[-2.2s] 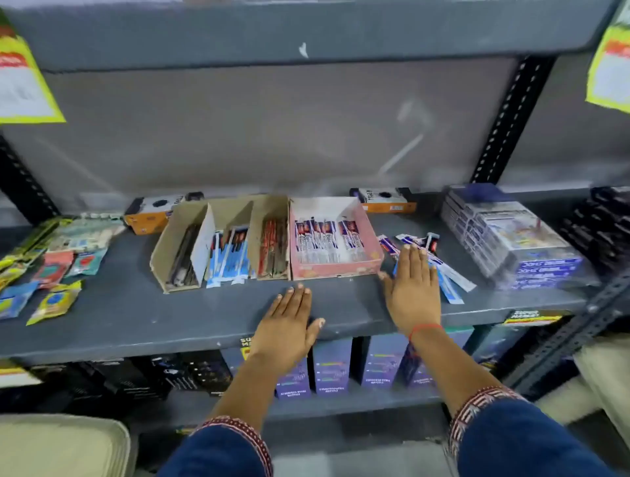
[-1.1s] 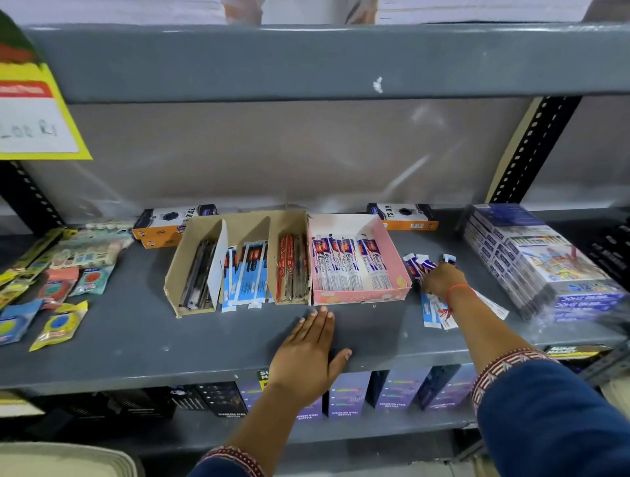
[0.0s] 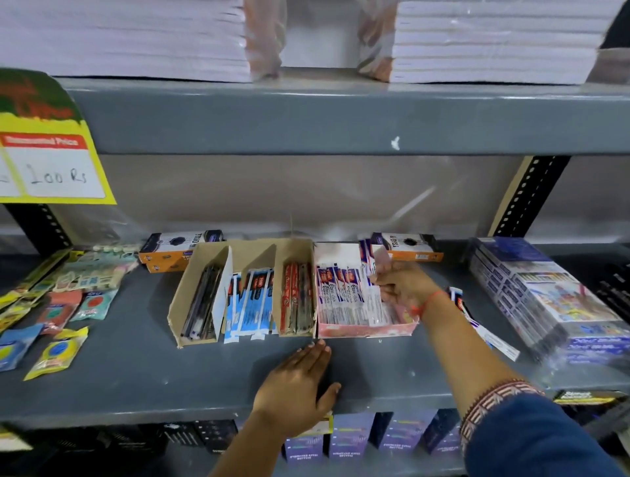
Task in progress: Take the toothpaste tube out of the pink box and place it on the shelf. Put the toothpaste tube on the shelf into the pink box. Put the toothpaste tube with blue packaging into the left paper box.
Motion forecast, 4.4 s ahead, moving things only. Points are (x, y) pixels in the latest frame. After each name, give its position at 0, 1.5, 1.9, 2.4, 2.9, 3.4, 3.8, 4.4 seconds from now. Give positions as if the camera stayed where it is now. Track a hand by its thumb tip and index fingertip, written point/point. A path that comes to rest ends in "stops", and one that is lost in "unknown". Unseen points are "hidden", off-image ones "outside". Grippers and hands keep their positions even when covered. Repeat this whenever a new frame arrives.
white and purple slim packet: (482, 332) (458, 295) (428, 281) (377, 287) hidden hidden hidden hidden
blue slim packet: (445, 344) (445, 344) (445, 344) (445, 344) (445, 344) (445, 344) (436, 322) (454, 274)
left hand: (338, 377)/(331, 335) (372, 381)/(365, 337) (374, 382)/(365, 338) (377, 406)/(366, 372) (374, 381)/(365, 339) stops
right hand: (372, 286)/(374, 275) (455, 303)/(466, 300) (422, 289)/(430, 286) (381, 281)/(377, 284) (404, 275)/(398, 270) (438, 321)/(448, 323) (434, 321)/(438, 322) (431, 284)/(437, 280)

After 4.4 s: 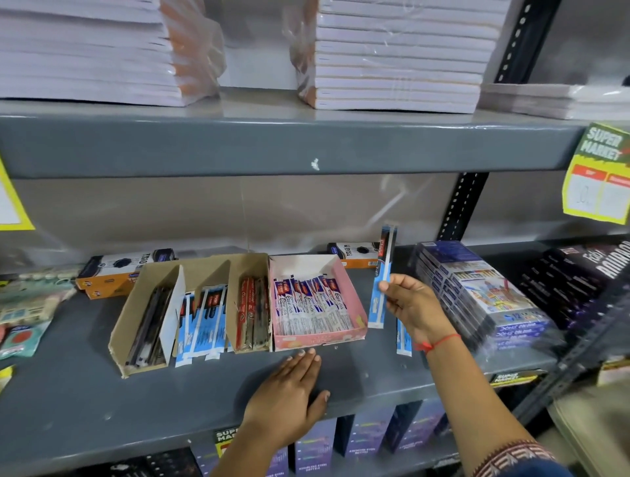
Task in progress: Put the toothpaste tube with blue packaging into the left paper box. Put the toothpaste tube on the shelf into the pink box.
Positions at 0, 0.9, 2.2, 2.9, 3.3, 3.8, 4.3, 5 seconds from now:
blue slim packet: (382, 276) (162, 318) hidden hidden hidden hidden hidden hidden
blue slim packet: (418, 335) (418, 335) (418, 335) (418, 332) (403, 288) (339, 272) (231, 288) (196, 321)
left hand: (328, 385)/(319, 344) (181, 399)/(172, 365) (298, 436)/(284, 397) (330, 406)/(324, 355) (332, 412)/(321, 366) (328, 405)/(321, 354) (226, 395)/(216, 360) (209, 422)/(205, 390)
right hand: (376, 288)/(380, 284) (206, 314)/(208, 302) (348, 268)/(345, 268) (418, 329)/(423, 324) (403, 293)/(406, 285) (336, 283)/(337, 271) (243, 292)/(252, 274) (208, 299)/(211, 299)

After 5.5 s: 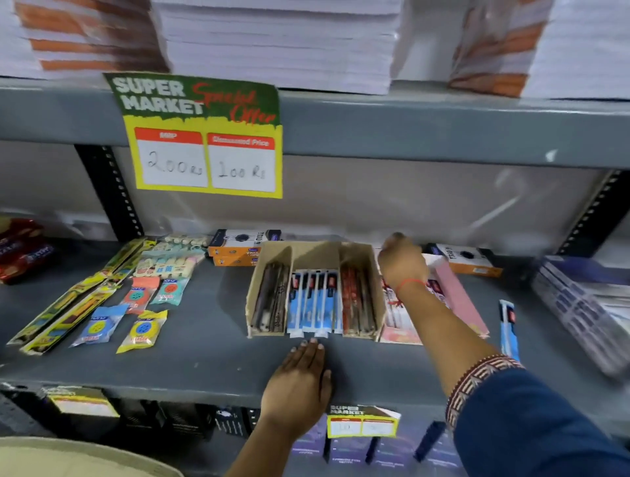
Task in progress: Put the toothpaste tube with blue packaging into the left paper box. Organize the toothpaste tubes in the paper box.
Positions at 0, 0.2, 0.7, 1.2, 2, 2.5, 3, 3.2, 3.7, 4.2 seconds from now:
blue slim packet: (509, 332) (509, 332) (505, 335) (508, 288) (353, 280) (315, 300) hidden hidden hidden hidden
left hand: (331, 367)/(326, 335) (378, 383)/(374, 355) (427, 385)/(421, 347) (428, 385)/(421, 348) (336, 374)/(328, 341) (281, 380)/(277, 356) (282, 373)/(278, 356) (279, 373)/(277, 358) (279, 375)/(276, 359) (279, 378)/(275, 360)
right hand: (392, 250)/(390, 248) (485, 277)/(484, 277) (501, 340)/(507, 341) (496, 308)/(510, 304) (354, 296)/(357, 277) (316, 293)/(320, 288) (293, 344)/(291, 334) (307, 345)/(300, 337) (322, 345)/(321, 328) (303, 334)/(311, 305)

